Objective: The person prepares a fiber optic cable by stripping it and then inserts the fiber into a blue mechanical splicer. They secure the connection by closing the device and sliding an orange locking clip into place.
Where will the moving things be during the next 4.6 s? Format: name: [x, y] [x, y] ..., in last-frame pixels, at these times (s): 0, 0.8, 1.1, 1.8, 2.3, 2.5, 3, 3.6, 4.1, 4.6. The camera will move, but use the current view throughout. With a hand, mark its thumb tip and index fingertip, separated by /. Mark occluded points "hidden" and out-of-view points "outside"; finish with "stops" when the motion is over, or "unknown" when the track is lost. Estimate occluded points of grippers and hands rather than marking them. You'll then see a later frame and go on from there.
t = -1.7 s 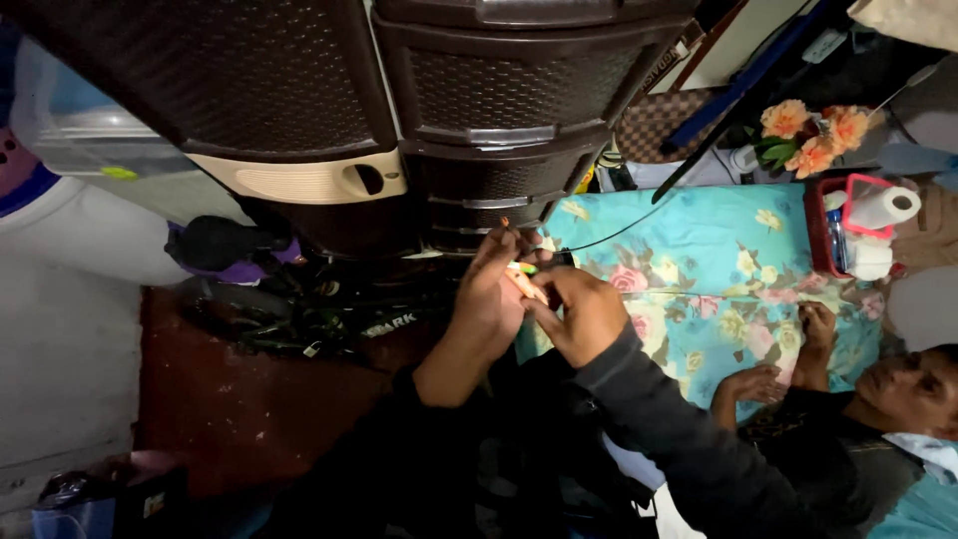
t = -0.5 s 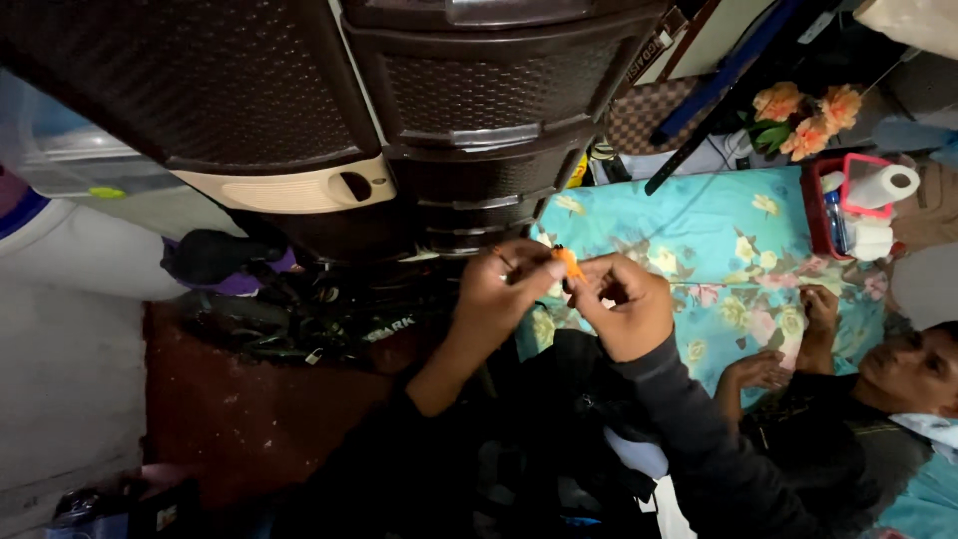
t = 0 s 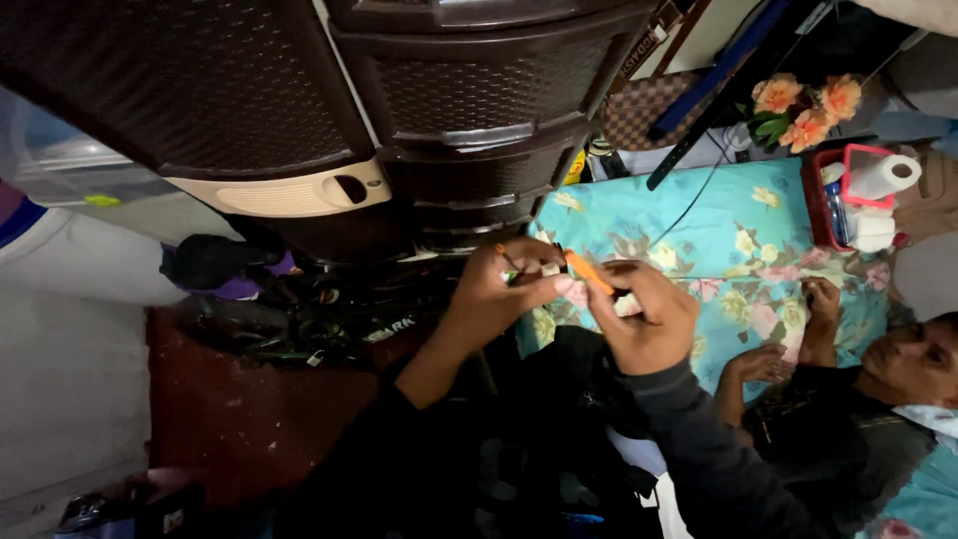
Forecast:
orange fiber holder clip: [587, 273] [602, 277] [614, 270] [639, 267] [641, 273] [646, 276] [657, 284] [654, 281] [713, 252] [704, 251]
thin black fiber optic cable: [669, 228] [677, 225] [681, 219] [658, 225] [573, 247] [640, 229] [629, 204] [625, 245] [735, 205] [727, 206]
left hand: [565, 283]/[558, 274] [566, 295]/[547, 290] [563, 286]/[557, 274] [519, 250]/[541, 238] [564, 244]/[572, 242] [590, 253]/[590, 252] [632, 286]/[628, 275] [600, 261]/[611, 247] [671, 277]/[681, 264] [681, 273]/[669, 266]
right hand: [596, 284]/[613, 277] [623, 285]/[647, 250] [627, 274]/[630, 255] [659, 253]/[652, 244] [660, 263]/[653, 250] [664, 270]/[662, 253] [678, 283]/[674, 260] [674, 280]/[675, 255] [711, 264]/[726, 246] [699, 266]/[708, 251]

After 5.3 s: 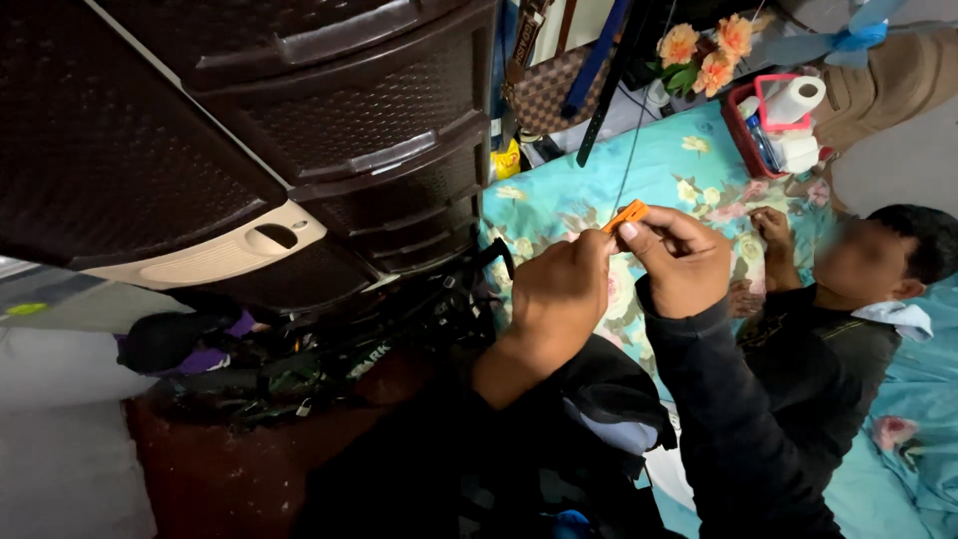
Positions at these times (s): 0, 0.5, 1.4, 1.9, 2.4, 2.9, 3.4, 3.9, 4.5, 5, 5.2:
orange fiber holder clip: [624, 219] [659, 206] [654, 205] [610, 190] [569, 195] [556, 194] [535, 197] [516, 200] stops
thin black fiber optic cable: [626, 172] [643, 173] [618, 276] [614, 262] [651, 174] [675, 231] [665, 226] [662, 221] [662, 224] [672, 229] [534, 234]
left hand: [610, 247]/[599, 245] [625, 256]/[616, 246] [637, 239]/[628, 214] [610, 211]/[603, 202] [572, 201]/[569, 197] [558, 196]/[556, 196] [535, 194]/[539, 193] [514, 190]/[515, 193] [500, 190]/[501, 188] [512, 192]/[514, 195] [507, 193]/[509, 193]
right hand: [629, 229]/[629, 212] [680, 204]/[678, 191] [659, 211]/[661, 203] [625, 240]/[627, 215] [575, 254]/[580, 245] [568, 255]/[572, 250] [545, 256]/[549, 251] [539, 248]/[544, 250] [532, 257]/[522, 229] [541, 256]/[528, 228] [561, 262]/[554, 232]

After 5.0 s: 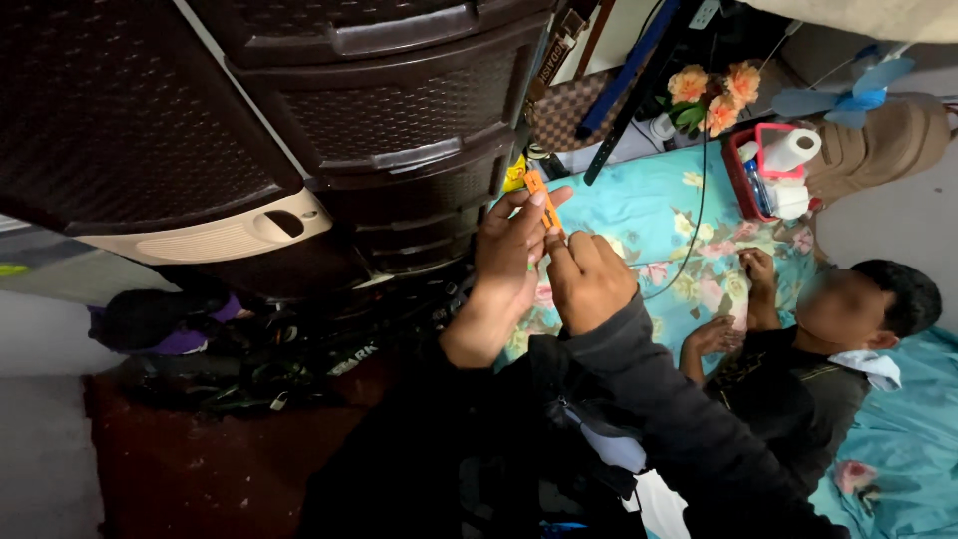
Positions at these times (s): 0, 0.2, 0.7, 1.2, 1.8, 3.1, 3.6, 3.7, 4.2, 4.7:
orange fiber holder clip: [542, 201] [535, 199] [551, 209] [567, 223] [554, 229] [491, 260] [459, 255] [458, 253] [451, 253] [447, 255]
thin black fiber optic cable: [692, 247] [553, 238] [634, 264] [653, 268] [647, 258] [578, 263] [543, 255] [542, 253] [531, 245] hidden
left hand: [536, 194]/[537, 198] [530, 195]/[532, 196] [551, 215]/[548, 212] [569, 229]/[563, 231] [557, 234]/[552, 227] [491, 256]/[498, 258] [459, 251]/[466, 252] [459, 250]/[465, 252] [451, 251]/[456, 255] [446, 253]/[451, 254]
right hand: [559, 260]/[550, 231] [577, 268]/[574, 238] [634, 463]/[633, 435] [617, 430]/[628, 380] [552, 456]/[546, 406] [584, 412]/[568, 374] [568, 404]/[553, 366] [568, 411]/[553, 375] [646, 450]/[624, 421] [607, 433]/[594, 393]

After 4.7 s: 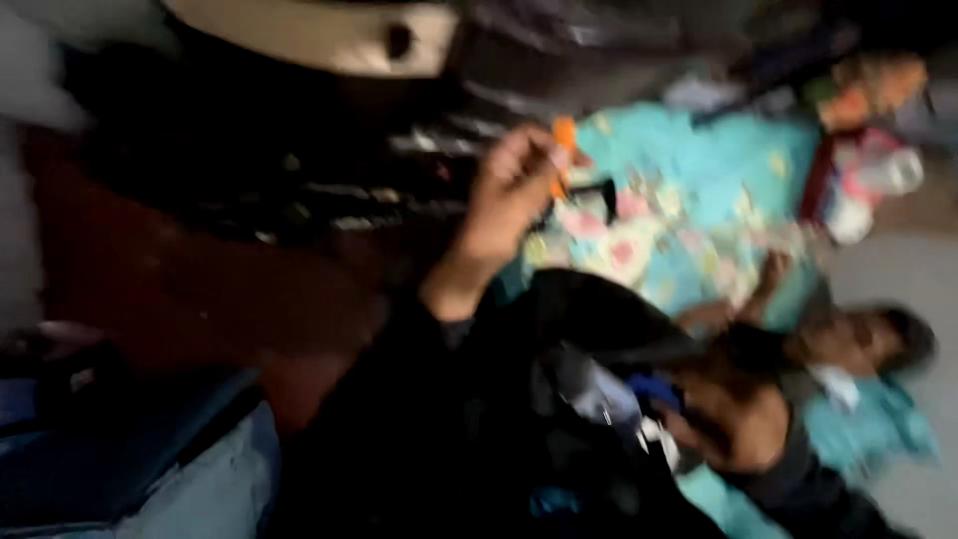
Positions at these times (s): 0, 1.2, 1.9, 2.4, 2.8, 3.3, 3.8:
orange fiber holder clip: [561, 154] [528, 141] [513, 85] [534, 62] [543, 59] [485, 51] [511, 77]
thin black fiber optic cable: hidden [675, 186] [710, 183] [730, 184] [725, 186] [526, 134] [528, 154]
blue and silver fiber splicer: [656, 395] [790, 435] [545, 214] [554, 197] [557, 190] [584, 209] [652, 191]
left hand: [563, 151]/[566, 154] [529, 136]/[532, 140] [510, 105]/[517, 95] [539, 87]/[533, 69] [545, 70]/[549, 61] [491, 37]/[495, 38] [510, 86]/[517, 71]
right hand: [664, 407]/[669, 367] [731, 415]/[712, 341] [554, 307]/[562, 273] [539, 270]/[613, 162] [537, 263]/[594, 162] [562, 275]/[590, 187] [778, 201]/[651, 143]

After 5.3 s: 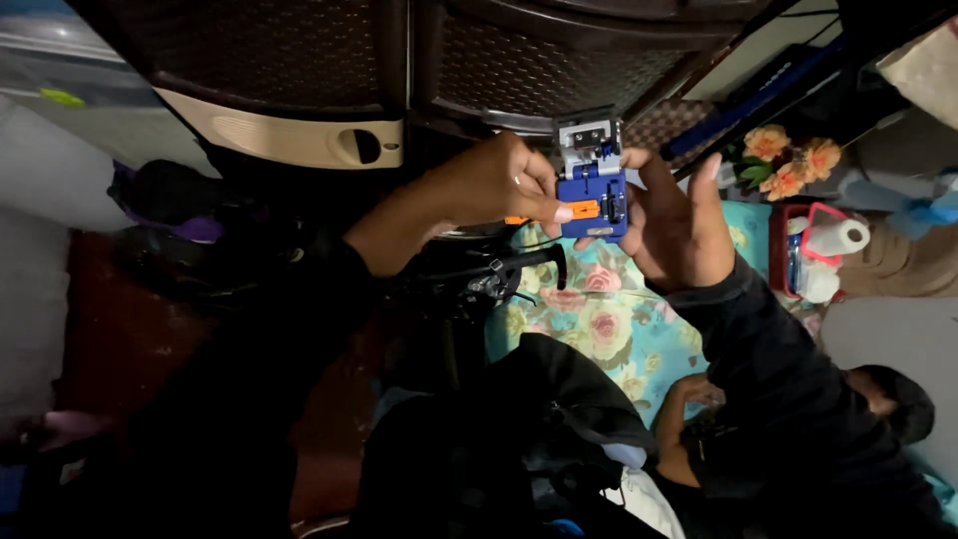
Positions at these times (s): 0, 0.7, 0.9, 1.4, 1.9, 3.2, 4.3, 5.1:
orange fiber holder clip: [566, 213] [593, 203] [595, 200] [555, 192] [546, 195] [543, 214] [538, 220] hidden
thin black fiber optic cable: [542, 244] [553, 240] [556, 231] [499, 215] [496, 220] [679, 158] [685, 156] [647, 162]
blue and silver fiber splicer: [591, 187] [615, 178] [620, 177] [579, 172] [576, 175] [565, 201] [563, 206] [560, 222]
left hand: [566, 221]/[555, 221] [589, 215]/[579, 213] [586, 209]/[582, 205] [538, 198]/[536, 189] [529, 204]/[529, 200] [522, 218]/[520, 216] stops
right hand: [719, 156]/[605, 162] [605, 205]/[622, 159] [607, 204]/[626, 151] [710, 118]/[577, 135] [702, 121]/[565, 140] [627, 148]/[598, 212] [639, 135]/[603, 218] [574, 228]/[543, 194]

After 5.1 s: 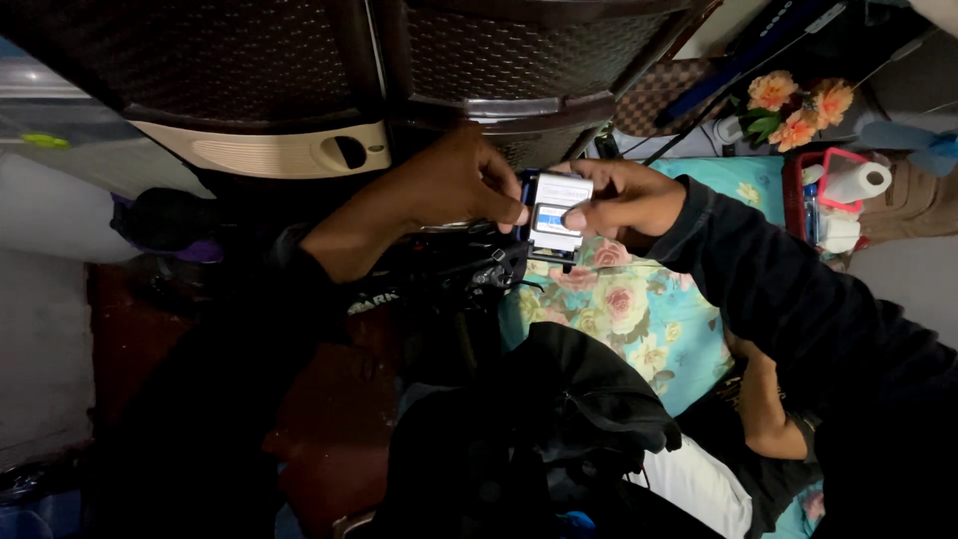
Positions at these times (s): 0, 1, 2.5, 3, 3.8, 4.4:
orange fiber holder clip: hidden hidden [523, 200] [536, 210] [472, 209] [504, 209]
thin black fiber optic cable: [641, 145] [633, 157] hidden hidden [625, 181] [636, 195]
blue and silver fiber splicer: [557, 216] [541, 213] [544, 185] [560, 191] [687, 304] [620, 390]
left hand: [523, 220]/[511, 221] [506, 219]/[495, 221] [513, 199]/[502, 206] [516, 212]/[509, 207] [462, 224]/[463, 214] [495, 220]/[497, 214]
right hand: [571, 221]/[537, 189] [561, 252]/[542, 157] [661, 141]/[532, 150] [669, 150]/[551, 158] [724, 325]/[678, 273] [629, 433]/[630, 357]

